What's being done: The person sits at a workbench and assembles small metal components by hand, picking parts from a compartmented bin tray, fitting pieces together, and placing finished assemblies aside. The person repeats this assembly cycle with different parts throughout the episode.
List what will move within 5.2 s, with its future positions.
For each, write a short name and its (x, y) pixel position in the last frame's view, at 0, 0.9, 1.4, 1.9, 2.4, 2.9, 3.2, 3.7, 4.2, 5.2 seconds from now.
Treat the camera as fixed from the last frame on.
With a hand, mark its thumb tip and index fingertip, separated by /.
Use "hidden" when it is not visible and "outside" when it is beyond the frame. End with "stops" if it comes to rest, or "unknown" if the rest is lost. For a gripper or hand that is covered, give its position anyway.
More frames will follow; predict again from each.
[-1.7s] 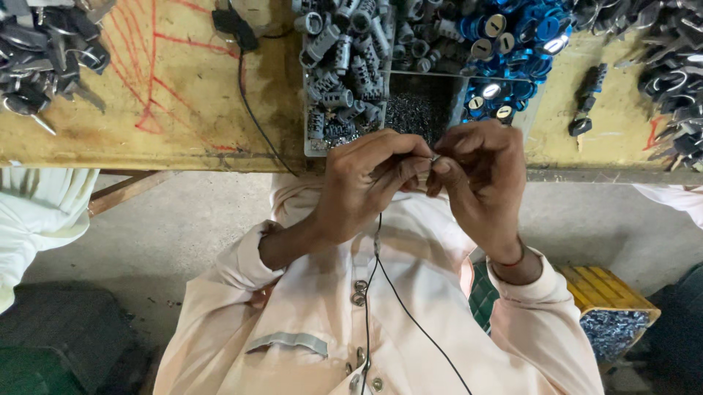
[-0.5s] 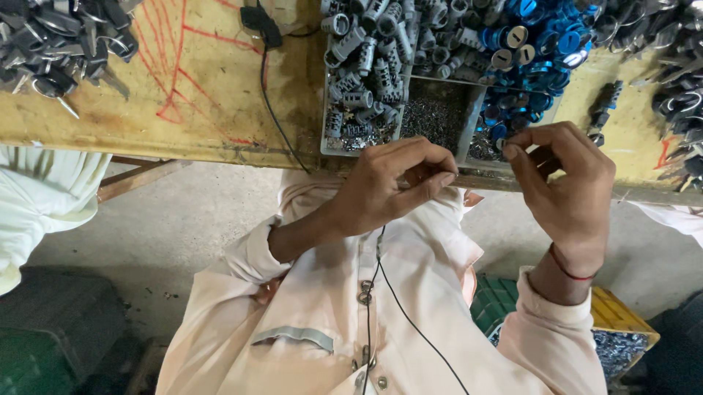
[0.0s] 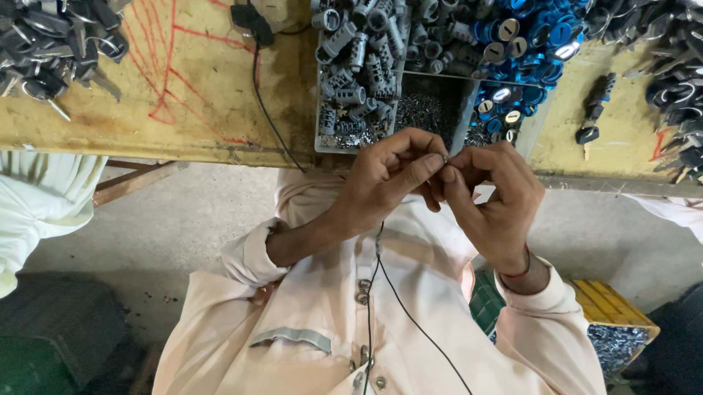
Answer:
grey lock cylinder: hidden hidden (422, 163) (426, 169) (432, 179) (449, 174) (428, 192) (450, 190) (452, 188) (446, 187)
blue lock cap: hidden hidden hidden hidden hidden hidden hidden hidden (527, 138) (454, 188)
tiny metal lock insert: (446, 159) (426, 226) (422, 198) (419, 170) (426, 181) hidden hidden hidden hidden hidden
left hand: (432, 161)/(444, 157) (416, 227)/(422, 222) (412, 205)/(416, 196) (416, 176)/(410, 172) (420, 184)/(412, 183) (436, 193)/(434, 166) (427, 202)/(430, 187) (442, 207)/(442, 196) (443, 203)/(443, 197) (448, 206)/(464, 178)
right hand: (452, 168)/(463, 166) (428, 163)/(438, 149) (421, 163)/(432, 137) (445, 163)/(435, 156) (442, 175)/(440, 166) (440, 176)/(452, 154) (498, 153)/(505, 140) (503, 132)/(513, 131) (522, 138)/(529, 130) (459, 193)/(471, 162)

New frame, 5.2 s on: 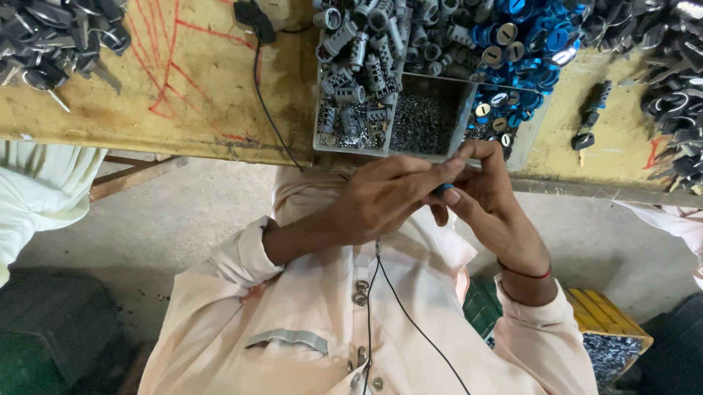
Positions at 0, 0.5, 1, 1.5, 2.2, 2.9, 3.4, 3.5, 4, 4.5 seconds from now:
black keys on ring with lock cylinder: (590, 118) (590, 118) (589, 116) (505, 178) (479, 241) hidden hidden hidden hidden hidden
grey lock cylinder: (437, 189) (444, 194) (442, 182) (458, 189) (432, 187) hidden hidden hidden hidden hidden
blue lock cap: (445, 190) (454, 196) (451, 183) (465, 190) (437, 194) hidden hidden hidden hidden hidden
left hand: (439, 207)/(454, 179) (456, 205)/(460, 182) (445, 190)/(454, 169) (460, 203)/(465, 173) (435, 216)/(421, 203) (372, 151)/(378, 136) (374, 147)/(373, 142) (372, 145)/(373, 141) (380, 169)/(380, 158) (391, 160)/(383, 152)
right hand: (451, 194)/(463, 165) (591, 149)/(602, 132) (583, 149)/(605, 139) (507, 186)/(568, 184) (458, 283)/(433, 209) (434, 147)/(441, 134) (430, 144)/(439, 133) (430, 143)/(441, 133) (426, 144)/(434, 135) (439, 136)/(441, 130)

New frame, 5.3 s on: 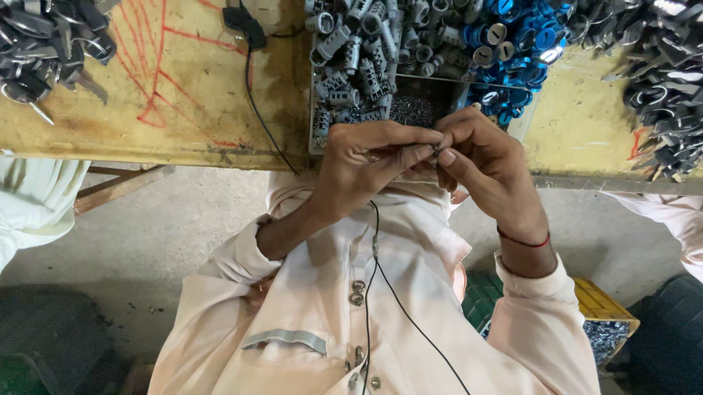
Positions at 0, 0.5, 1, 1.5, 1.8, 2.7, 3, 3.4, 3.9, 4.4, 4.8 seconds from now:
grey lock cylinder: hidden hidden hidden hidden hidden hidden hidden (421, 165) (417, 174) (410, 168) (425, 184)
tiny metal lock insert: (437, 148) (428, 143) (426, 153) (439, 161) (443, 157) (415, 198) (411, 222) (394, 186) (409, 175) hidden hidden
left hand: (424, 151)/(434, 137) (422, 148)/(420, 136) (421, 158)/(419, 146) (435, 168)/(432, 155) (432, 160)/(440, 154) (405, 201)/(413, 191) (402, 223)/(407, 216) (386, 184)/(392, 180) (402, 180)/(396, 177) (409, 178)/(398, 169) (421, 192)/(423, 178)
right hand: (446, 151)/(441, 149) (438, 142)/(451, 126) (479, 140)/(490, 136) (492, 139)/(500, 137) (448, 163)/(460, 160) (420, 200)/(427, 183) (379, 148)/(387, 128) (423, 166)/(423, 143) (430, 168)/(425, 157) (432, 173)/(425, 162) (477, 157)/(484, 147)

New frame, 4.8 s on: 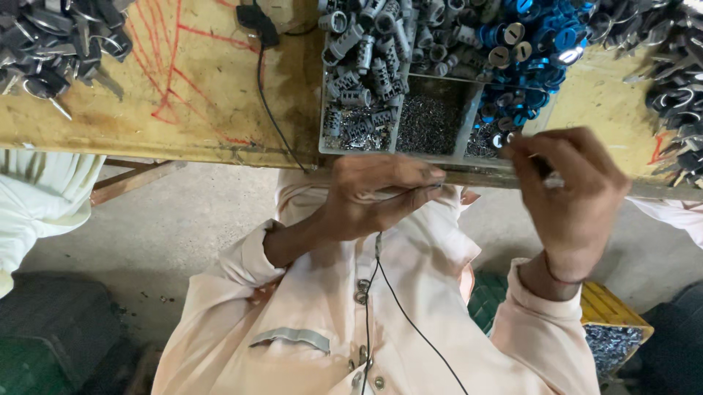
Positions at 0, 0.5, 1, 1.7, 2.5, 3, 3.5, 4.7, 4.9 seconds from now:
black keys on ring: hidden hidden hidden hidden hidden hidden (659, 93) (513, 190) (500, 195)
grey lock cylinder: (435, 184) (437, 179) (446, 177) (451, 176) (451, 172) (445, 162) (441, 165) (452, 184) (450, 192)
blue lock cap: hidden hidden (493, 171) (460, 176) (460, 173) (454, 163) (450, 166) (459, 185) (458, 194)
left hand: (431, 192)/(433, 178) (430, 190)/(435, 176) (431, 192)/(441, 182) (441, 190)/(444, 183) (450, 179)/(462, 158) (442, 172)/(458, 148) (441, 178)/(456, 154) (455, 194)/(460, 171) (446, 198)/(458, 179)
right hand: (490, 158)/(498, 148) (500, 135)/(512, 133) (502, 176)/(502, 154) (475, 177)/(469, 169) (629, 112)/(628, 111) (644, 109)/(662, 81) (652, 110)/(652, 98) (505, 181)/(508, 155) (492, 188)/(493, 156)

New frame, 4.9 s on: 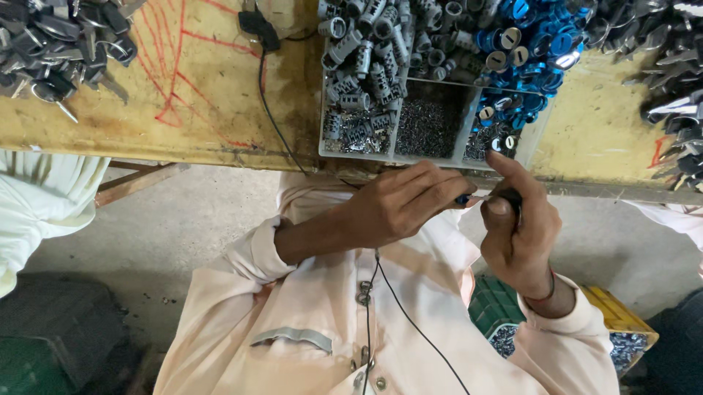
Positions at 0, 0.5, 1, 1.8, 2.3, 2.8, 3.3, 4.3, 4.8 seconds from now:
black keys on ring: (506, 201) (549, 166) (597, 127) stops
grey lock cylinder: (455, 197) (521, 152) (613, 89) stops
blue lock cap: (462, 200) (525, 158) (610, 103) stops
tiny metal lock insert: hidden hidden hidden hidden (452, 148) (453, 158) (461, 161) (456, 168) (462, 167)
left hand: (450, 204)/(463, 184) (406, 174)/(402, 154) (378, 149)/(380, 146) (400, 164)/(414, 143) (430, 159)/(439, 142) (440, 172)/(445, 154) (435, 179)/(451, 159) (447, 171)/(447, 162) (452, 169)/(457, 163)
right hand: (498, 193)/(498, 161) (633, 144)/(662, 124) (426, 143)/(429, 128) (442, 135)/(447, 123) (461, 148)/(456, 145) (461, 156)/(461, 152) (459, 158)/(462, 155) (498, 148)/(509, 145) (463, 173)/(479, 171)

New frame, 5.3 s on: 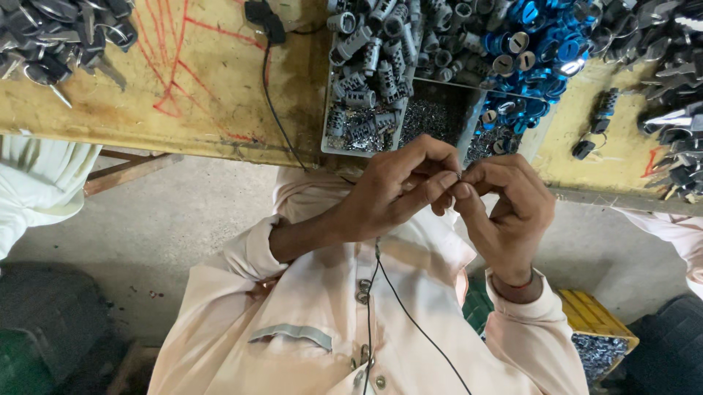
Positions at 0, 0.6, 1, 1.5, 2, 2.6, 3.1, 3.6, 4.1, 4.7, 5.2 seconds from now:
grey lock cylinder: (386, 121) (386, 121) (386, 121) (386, 121) (378, 119) (431, 170) (425, 172) (428, 194) (447, 190) (449, 182) (448, 212)
blue lock cap: hidden hidden hidden hidden hidden hidden hidden (508, 143) (473, 183) (458, 183) (458, 214)
tiny metal lock insert: (459, 176) (454, 180) (457, 182) (435, 225) (440, 242) (425, 176) hidden hidden hidden hidden hidden
left hand: (448, 180)/(452, 170) (442, 187)/(447, 173) (446, 186)/(451, 174) (430, 227)/(433, 224) (431, 243)/(434, 235) (416, 181)/(413, 179) (422, 179)/(414, 171) (421, 206)/(423, 189) (426, 207)/(445, 195) (431, 204)/(443, 194) (453, 220)/(475, 200)
right hand: (463, 183)/(472, 176) (459, 186)/(466, 182) (461, 186)/(469, 179) (473, 178)/(484, 160) (392, 134)/(396, 116) (451, 175)/(440, 159) (442, 175)/(435, 163) (516, 151)/(519, 142) (492, 179)/(491, 165) (464, 191)/(460, 175) (467, 216)/(478, 172)

